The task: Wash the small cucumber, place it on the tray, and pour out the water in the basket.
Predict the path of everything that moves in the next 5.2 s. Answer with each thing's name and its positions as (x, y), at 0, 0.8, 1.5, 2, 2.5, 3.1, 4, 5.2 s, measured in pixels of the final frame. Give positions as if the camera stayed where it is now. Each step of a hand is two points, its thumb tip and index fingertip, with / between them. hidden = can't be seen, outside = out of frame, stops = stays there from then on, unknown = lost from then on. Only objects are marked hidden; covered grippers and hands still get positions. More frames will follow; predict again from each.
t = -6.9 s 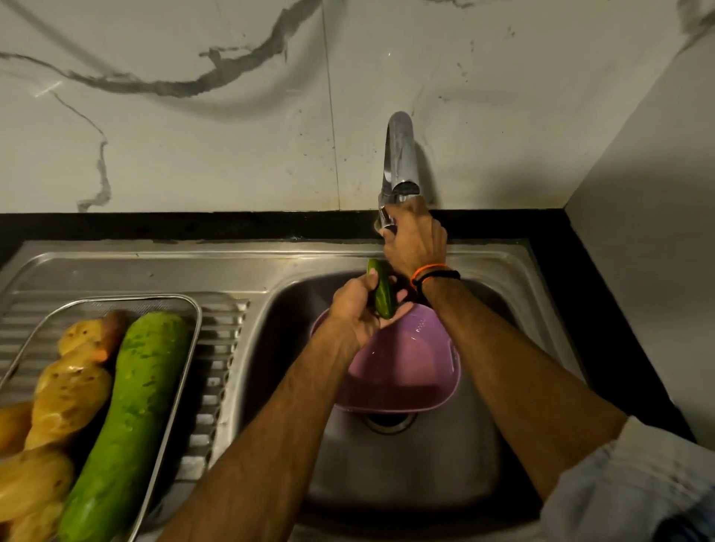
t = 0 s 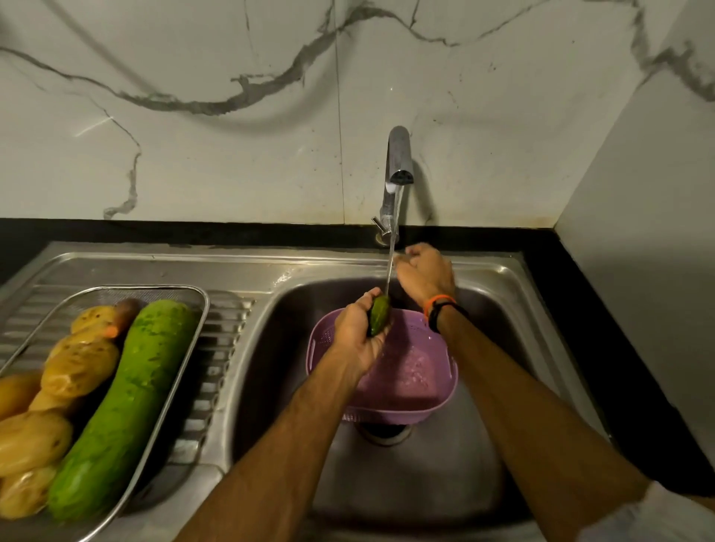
small dark green cucumber: (379, 315) (375, 327) (318, 344) (235, 337) (131, 327) (127, 330) (112, 332) (112, 332)
pink plastic basket: (388, 367) (388, 367) (388, 367) (388, 367) (388, 367) (388, 367) (379, 357) (380, 343)
left hand: (374, 298)/(383, 293) (386, 309)/(381, 294) (322, 360)/(333, 335) (288, 377)/(303, 349) (149, 338)/(150, 301) (162, 351)/(117, 293) (338, 362)/(316, 345) (309, 291)/(322, 322)
right hand: (394, 255)/(403, 251) (383, 238)/(387, 254) (353, 372)/(352, 359) (330, 389)/(326, 373) (195, 357)/(199, 343) (167, 361)/(176, 334) (421, 364)/(439, 335) (443, 300)/(424, 317)

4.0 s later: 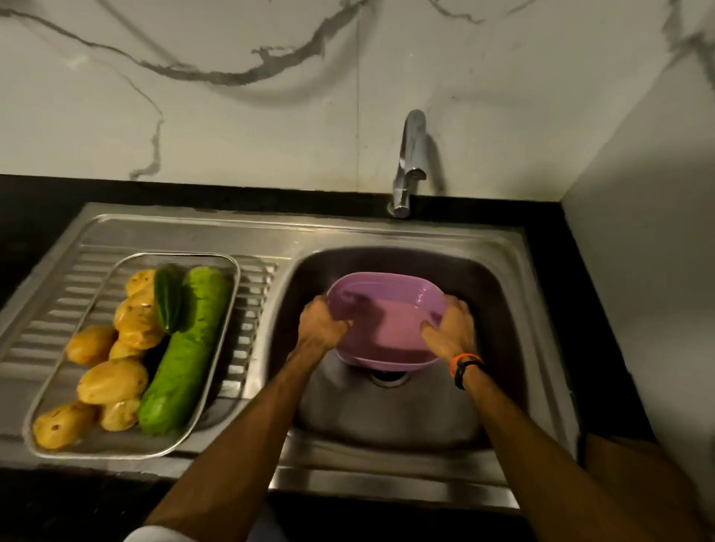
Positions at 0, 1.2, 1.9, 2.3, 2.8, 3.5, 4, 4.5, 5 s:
pink plastic basket: (387, 321) (388, 311) (386, 311) (387, 322) (387, 325) (372, 327) (316, 241) (281, 208) (279, 206)
left hand: (351, 323)/(332, 307) (328, 264)/(338, 289) (308, 348)/(308, 290) (321, 311)/(317, 307) (346, 329)/(317, 296) (331, 326)/(305, 292) (241, 228)/(223, 195) (203, 182)/(189, 160) (201, 182)/(189, 157)
right hand: (422, 328)/(440, 303) (445, 277)/(428, 289) (485, 294)/(477, 305) (447, 323)/(456, 309) (445, 327)/(461, 307) (422, 330)/(435, 310) (339, 229)/(369, 211) (287, 181)/(312, 168) (280, 184)/(307, 168)

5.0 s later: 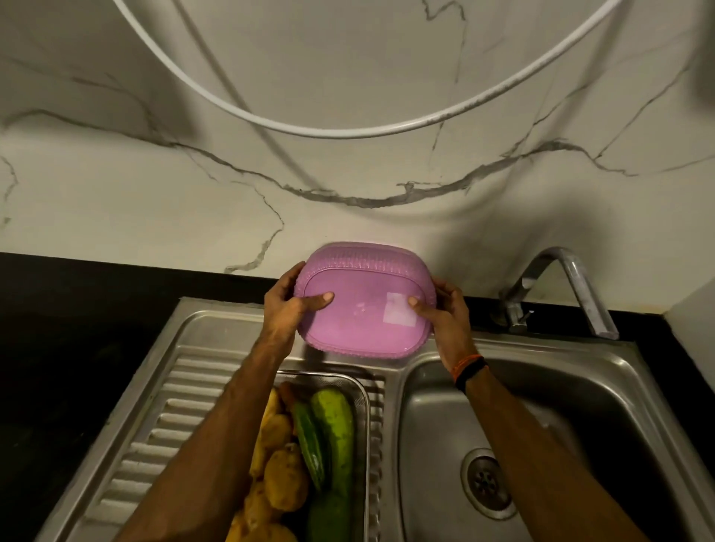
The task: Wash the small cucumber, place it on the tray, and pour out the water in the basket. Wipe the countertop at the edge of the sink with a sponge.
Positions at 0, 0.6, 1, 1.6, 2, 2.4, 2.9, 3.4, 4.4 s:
brown sponge cloth: outside outside outside outside outside outside (710, 502) (638, 363) outside
left hand: (333, 302)/(310, 270) (337, 306)/(297, 276) (378, 331)/(336, 295) outside/(676, 510) outside outside (688, 499)/(673, 459) (649, 404)/(624, 375) outside
right hand: (410, 305)/(429, 285) (412, 311)/(431, 294) (441, 352)/(467, 323) outside outside outside outside (648, 354)/(653, 340) outside

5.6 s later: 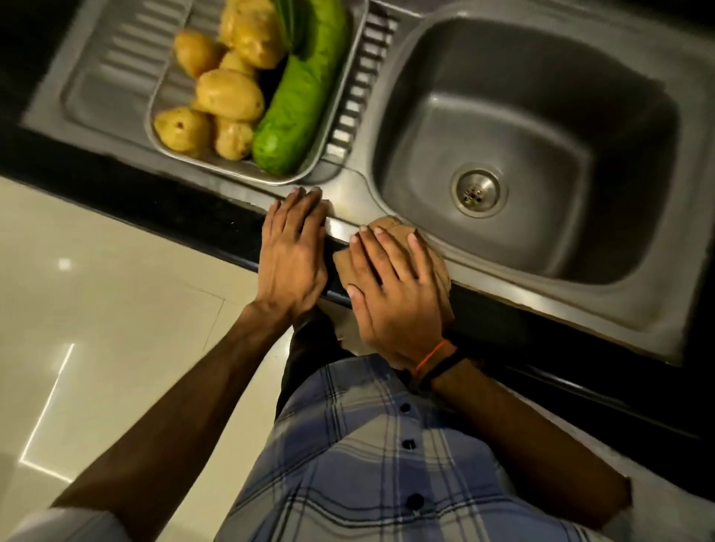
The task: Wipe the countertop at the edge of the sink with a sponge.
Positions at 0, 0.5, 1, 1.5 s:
brown sponge cloth: (393, 266) (376, 241) (550, 325) (713, 376)
left hand: (320, 227)/(323, 203) (309, 220)/(309, 195) (482, 274)/(479, 251) (606, 319)/(592, 289)
right hand: (354, 281)/(361, 236) (337, 255)/(344, 211) (493, 323)/(517, 280) (652, 349)/(694, 326)

